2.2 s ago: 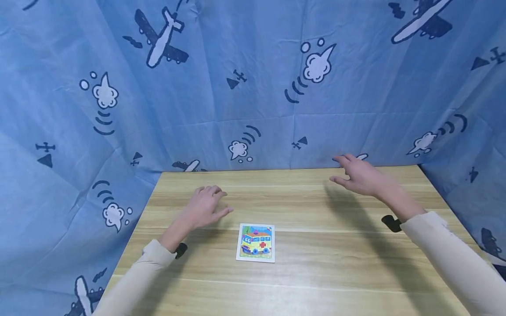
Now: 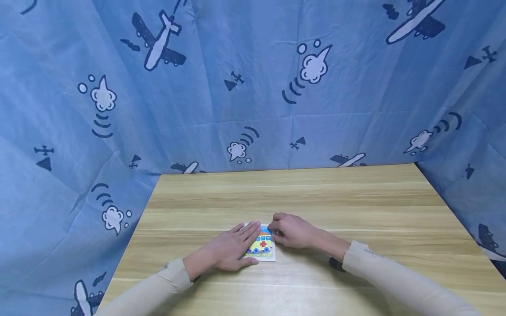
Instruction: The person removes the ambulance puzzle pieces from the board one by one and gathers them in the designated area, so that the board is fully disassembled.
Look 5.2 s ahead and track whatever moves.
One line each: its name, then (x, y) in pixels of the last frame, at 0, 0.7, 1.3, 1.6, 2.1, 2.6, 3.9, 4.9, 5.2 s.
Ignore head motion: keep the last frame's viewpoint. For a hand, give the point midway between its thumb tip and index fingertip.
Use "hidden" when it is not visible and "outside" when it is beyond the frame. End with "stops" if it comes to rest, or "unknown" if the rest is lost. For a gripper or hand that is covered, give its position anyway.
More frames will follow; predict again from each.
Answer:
blue and orange corner puzzle piece: (266, 230) (266, 230) (265, 230) (265, 230) (268, 226) (288, 216) (354, 215) (358, 219) (357, 219)
right hand: (278, 234) (275, 234) (275, 230) (276, 229) (281, 223) (299, 214) (366, 212) (369, 216) (369, 216)

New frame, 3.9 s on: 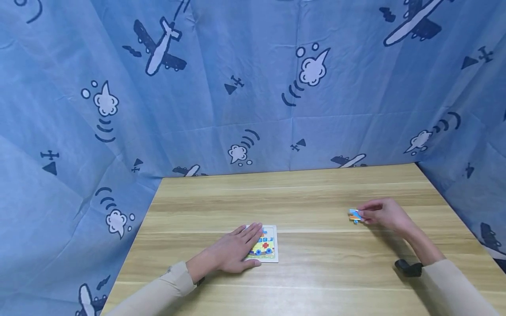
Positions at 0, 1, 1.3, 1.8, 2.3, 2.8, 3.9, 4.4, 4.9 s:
right hand: (367, 212) (370, 216) (370, 216) (358, 205) (324, 206) (296, 222) (272, 235) stops

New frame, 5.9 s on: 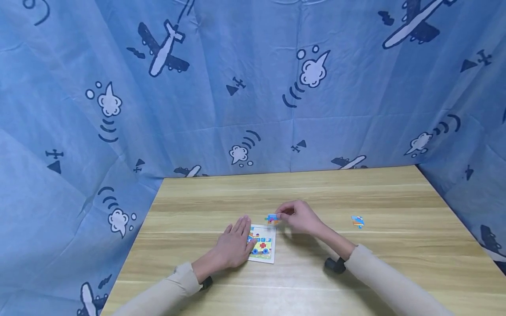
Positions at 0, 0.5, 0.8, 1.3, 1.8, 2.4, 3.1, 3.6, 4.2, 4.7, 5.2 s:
blue puzzle piece with red siren: (272, 218) (296, 204) (316, 204) (337, 211) (340, 217) stops
right hand: (286, 216) (310, 203) (328, 201) (351, 209) (353, 215) (353, 216) (353, 217) (335, 205) (299, 210) (276, 222) (261, 227)

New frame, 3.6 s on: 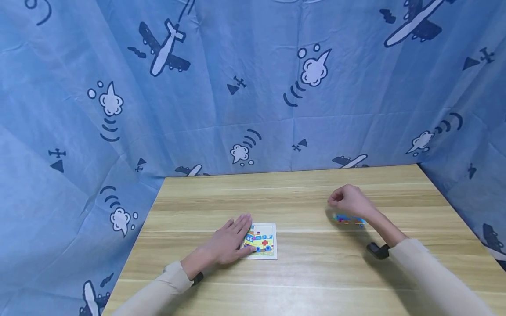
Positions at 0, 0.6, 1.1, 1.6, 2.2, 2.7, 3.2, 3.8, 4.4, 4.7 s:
corner puzzle piece with green tree: hidden (249, 230) (249, 230) (249, 230) (249, 230) (249, 231) (249, 230) (249, 229) (256, 221) (269, 215)
right hand: (337, 204) (300, 209) (277, 221) (262, 226) (260, 231) (260, 230) (261, 227) (260, 225) (269, 216) (281, 212)

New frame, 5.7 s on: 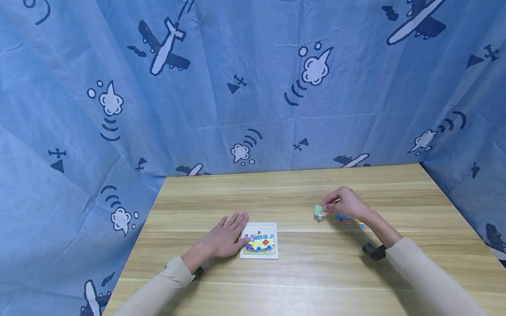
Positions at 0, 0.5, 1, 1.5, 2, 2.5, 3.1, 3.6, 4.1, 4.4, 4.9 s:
right hand: (332, 207) (336, 212) (335, 213) (336, 214) (335, 215) (335, 211) (313, 214) (293, 228) (283, 236) (279, 240) (279, 241)

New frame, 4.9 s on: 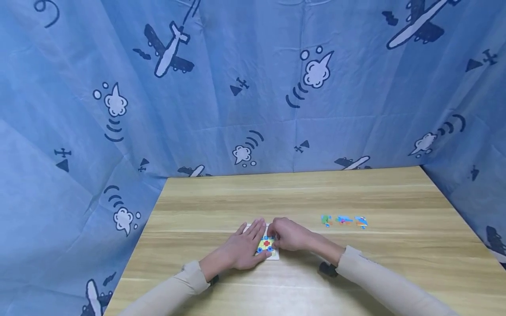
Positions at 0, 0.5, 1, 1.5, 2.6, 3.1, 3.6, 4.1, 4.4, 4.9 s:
yellow puzzle piece with red cross: (270, 241) (269, 241) (270, 240) (270, 241) (300, 220) (335, 215) (357, 228) (367, 236) stops
right hand: (281, 242) (281, 241) (282, 238) (282, 240) (313, 218) (347, 212) (371, 226) (381, 232) stops

